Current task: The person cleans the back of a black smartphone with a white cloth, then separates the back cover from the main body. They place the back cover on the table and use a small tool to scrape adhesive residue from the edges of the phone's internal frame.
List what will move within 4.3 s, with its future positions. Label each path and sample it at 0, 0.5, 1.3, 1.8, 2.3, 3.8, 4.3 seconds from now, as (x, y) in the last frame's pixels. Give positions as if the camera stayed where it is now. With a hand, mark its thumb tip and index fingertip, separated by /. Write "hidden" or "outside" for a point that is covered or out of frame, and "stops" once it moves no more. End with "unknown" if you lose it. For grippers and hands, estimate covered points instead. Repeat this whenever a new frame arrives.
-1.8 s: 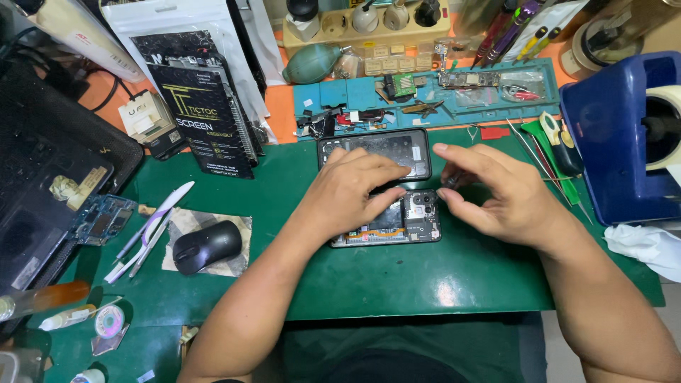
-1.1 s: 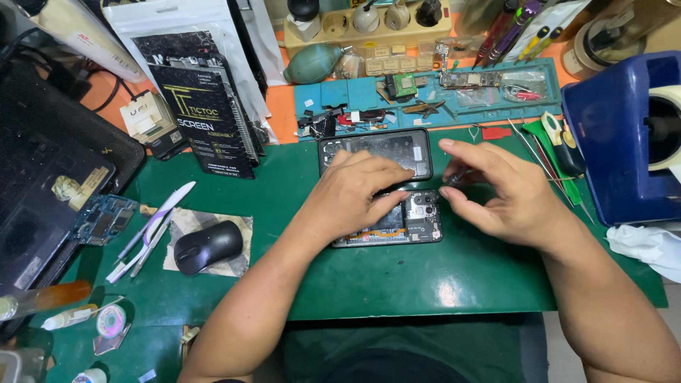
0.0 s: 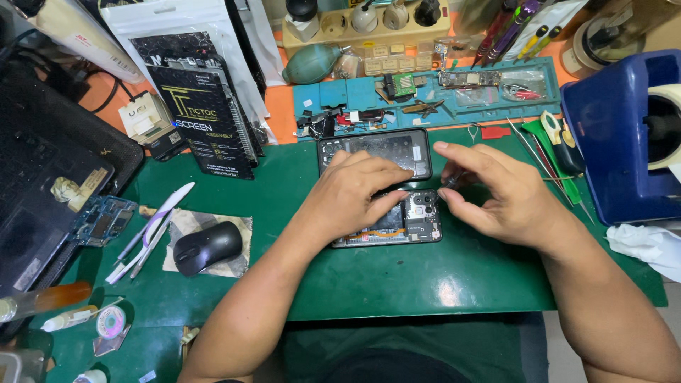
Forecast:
opened black smartphone body: (388, 221) (388, 221) (396, 218) (396, 217) (398, 222) (419, 217) (384, 233)
small screwdriver with pink cap: (455, 179) (455, 178) (472, 178) (479, 174) (503, 159) (451, 209) (417, 172)
left hand: (406, 196)/(410, 178) (417, 205)/(416, 185) (406, 245)/(397, 200) (403, 252)/(393, 192) (406, 245)/(401, 197) (358, 143)/(363, 118) (392, 199)/(398, 149)
right hand: (445, 191)/(440, 149) (442, 189)/(464, 141) (456, 186)/(465, 144) (461, 180)/(479, 140) (484, 167)/(516, 116) (448, 249)/(426, 185) (409, 170)/(404, 160)

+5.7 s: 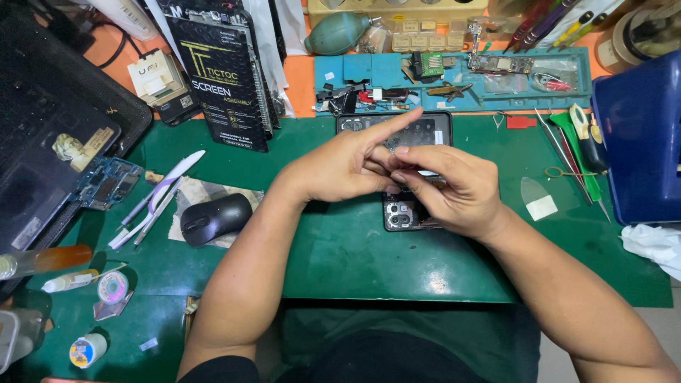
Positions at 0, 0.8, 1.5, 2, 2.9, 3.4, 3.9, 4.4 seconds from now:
small screwdriver with pink cap: (410, 172) (403, 179) (409, 176) (401, 172) (439, 137) (410, 158) (402, 167) (405, 162)
left hand: (398, 192)/(417, 110) (402, 195)/(411, 97) (402, 195)/(419, 104) (374, 163)/(405, 107) (407, 158)/(405, 153) (393, 141)/(397, 131) (388, 145)/(397, 132) (420, 193)/(418, 97)
right hand: (397, 171)/(399, 155) (396, 182)/(395, 173) (409, 175)/(401, 159) (395, 181)/(387, 154) (428, 142)/(460, 94) (398, 167)/(401, 132) (390, 174)/(386, 150) (392, 176)/(394, 142)

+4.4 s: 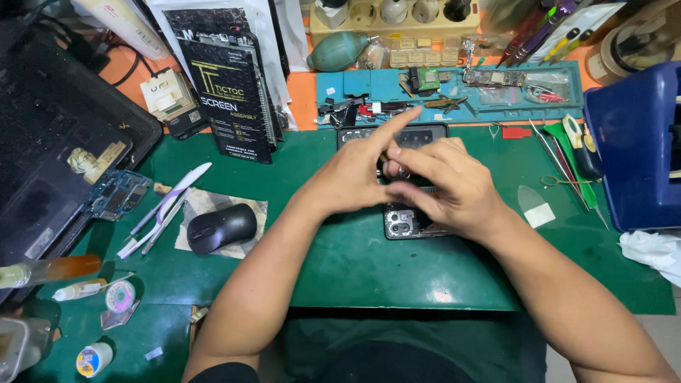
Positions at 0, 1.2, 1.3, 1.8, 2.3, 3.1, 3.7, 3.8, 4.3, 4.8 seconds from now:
small screwdriver with pink cap: (402, 171) (404, 173) (402, 176) (429, 149) (421, 162) (414, 178) (414, 173) (411, 184) (417, 174) (428, 158)
left hand: (418, 201)/(414, 110) (361, 156)/(398, 105) (362, 156)/(401, 105) (401, 177)/(421, 137) (391, 166)/(413, 120) (388, 192)/(418, 119) (377, 178)/(404, 102) (370, 167)/(399, 101) (377, 161)/(405, 100) (392, 176)/(417, 120)
right hand: (391, 185)/(391, 152) (400, 181)/(392, 149) (391, 195)/(391, 150) (422, 158)/(443, 113) (414, 171)/(412, 137) (402, 192)/(399, 154) (410, 184)/(401, 153) (411, 189)/(394, 165) (411, 182)/(407, 160) (426, 169)/(429, 134)

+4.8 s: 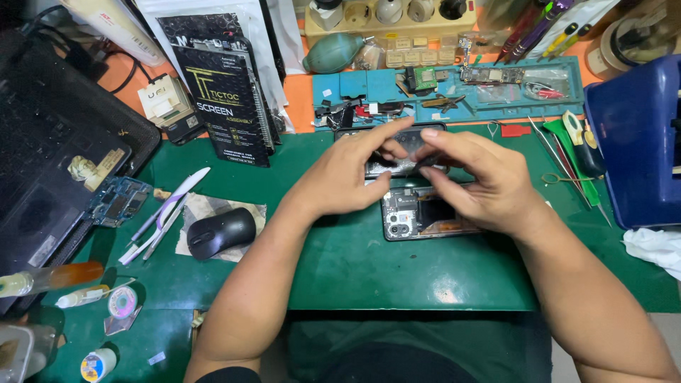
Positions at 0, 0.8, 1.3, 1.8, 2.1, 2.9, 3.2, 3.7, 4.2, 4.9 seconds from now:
small screwdriver with pink cap: (424, 160) (422, 170) (419, 175) (422, 182) (421, 183) (421, 181) (424, 175) (420, 181) (432, 166) (491, 129)
left hand: (389, 178)/(412, 122) (393, 166)/(405, 110) (395, 177)/(409, 116) (377, 186)/(403, 103) (385, 193)/(418, 117) (379, 168)/(401, 97) (376, 164)/(400, 98) (376, 163)/(404, 101) (390, 176)/(413, 113) (399, 166)/(415, 116)
right hand: (422, 170)/(423, 135) (419, 177)/(412, 145) (407, 182)/(402, 156) (436, 192)/(412, 165) (434, 196)/(409, 163) (415, 197)/(404, 163) (417, 187)/(410, 155) (411, 195)/(404, 159) (424, 180)/(422, 142) (501, 149)/(490, 110)

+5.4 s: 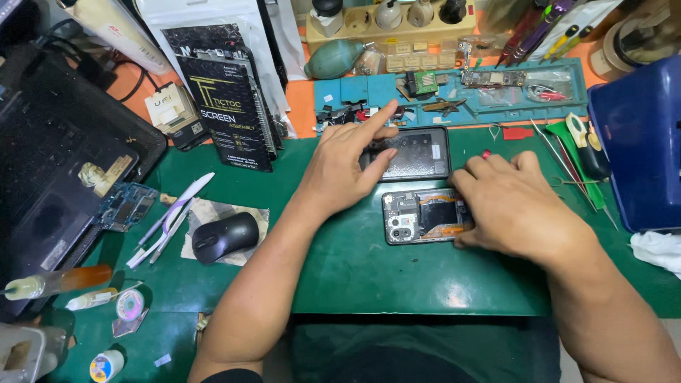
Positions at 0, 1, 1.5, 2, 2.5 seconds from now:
opened black smartphone body: (436, 215) (423, 174) (378, 146) (398, 152) (402, 149)
left hand: (393, 154)/(393, 105) (341, 122)/(368, 86) (337, 136)/(431, 146) (357, 137)/(428, 123) (379, 143)/(434, 130)
right hand: (458, 244)/(464, 195) (448, 228)/(465, 154) (413, 195)/(447, 176) (420, 179)/(434, 150) (428, 183)/(436, 155)

